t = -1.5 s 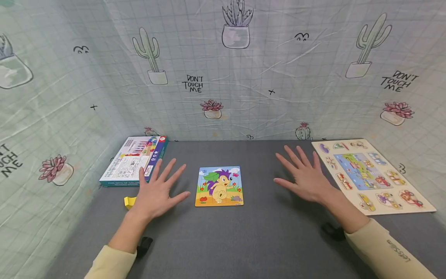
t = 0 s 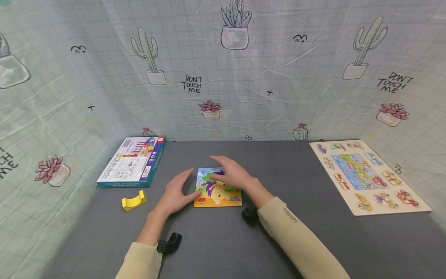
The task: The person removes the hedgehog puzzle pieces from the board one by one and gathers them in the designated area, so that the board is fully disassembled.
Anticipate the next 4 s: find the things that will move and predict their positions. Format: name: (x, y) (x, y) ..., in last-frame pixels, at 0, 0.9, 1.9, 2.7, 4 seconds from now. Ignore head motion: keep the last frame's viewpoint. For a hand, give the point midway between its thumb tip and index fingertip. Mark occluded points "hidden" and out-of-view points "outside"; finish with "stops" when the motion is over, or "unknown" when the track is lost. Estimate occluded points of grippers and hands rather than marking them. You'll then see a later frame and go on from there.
blue sky and green leaf corner puzzle piece: (206, 174) (206, 174) (205, 172) (207, 171) (246, 163)
right hand: (208, 167) (202, 177) (201, 175) (202, 168) (242, 160)

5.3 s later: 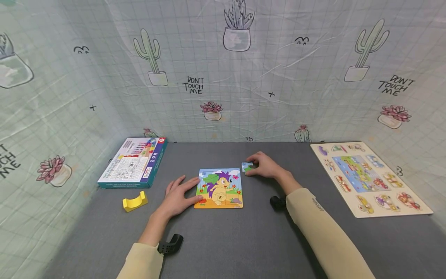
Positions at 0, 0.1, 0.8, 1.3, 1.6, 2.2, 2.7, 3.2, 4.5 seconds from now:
green leaf and purple spikes puzzle piece: (220, 174) (220, 174) (220, 174) (220, 174) (220, 174) (220, 175) (220, 174) (220, 173) (228, 169)
right hand: (245, 168) (245, 168) (239, 165) (222, 171) (218, 174) (217, 177) (218, 177) (216, 175) (229, 166)

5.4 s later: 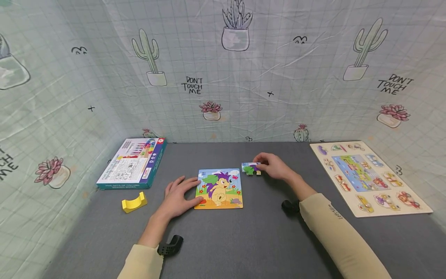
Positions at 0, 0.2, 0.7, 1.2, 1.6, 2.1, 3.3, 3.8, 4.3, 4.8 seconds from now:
right hand: (254, 165) (258, 165) (264, 162) (262, 165) (264, 168) (264, 167) (230, 169) (228, 175) stops

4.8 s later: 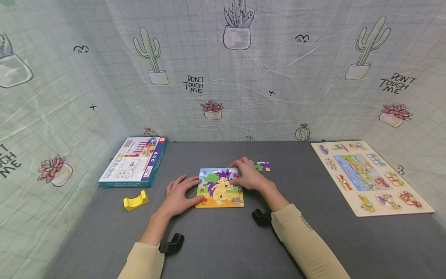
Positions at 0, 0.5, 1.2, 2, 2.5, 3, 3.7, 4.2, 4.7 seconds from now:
blue corner puzzle piece with pink butterfly: (234, 173) (234, 172) (238, 168) (263, 166) (276, 164) (280, 165) stops
right hand: (229, 175) (229, 169) (237, 163) (262, 160) (276, 159) (279, 161) (279, 163) (278, 168) (278, 167)

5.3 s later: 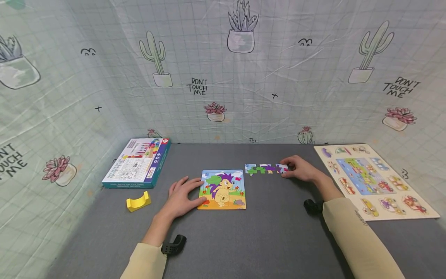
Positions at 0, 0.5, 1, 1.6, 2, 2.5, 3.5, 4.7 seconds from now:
right hand: (281, 169) (277, 164) (258, 164) (226, 172) (212, 179) (209, 185) (210, 186) (212, 180)

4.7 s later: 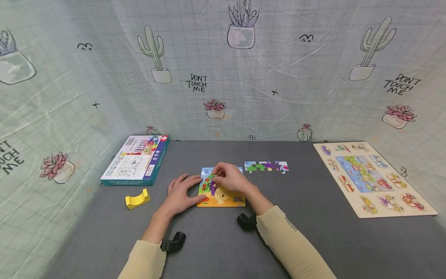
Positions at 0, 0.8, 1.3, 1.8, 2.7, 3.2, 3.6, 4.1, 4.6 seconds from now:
puzzle piece with red flower and purple spikes: (208, 185) (226, 176) (244, 177) (252, 179) stops
right hand: (211, 178) (228, 170) (245, 172) (254, 174) (253, 177) (254, 181) (254, 181) (253, 179) (246, 179)

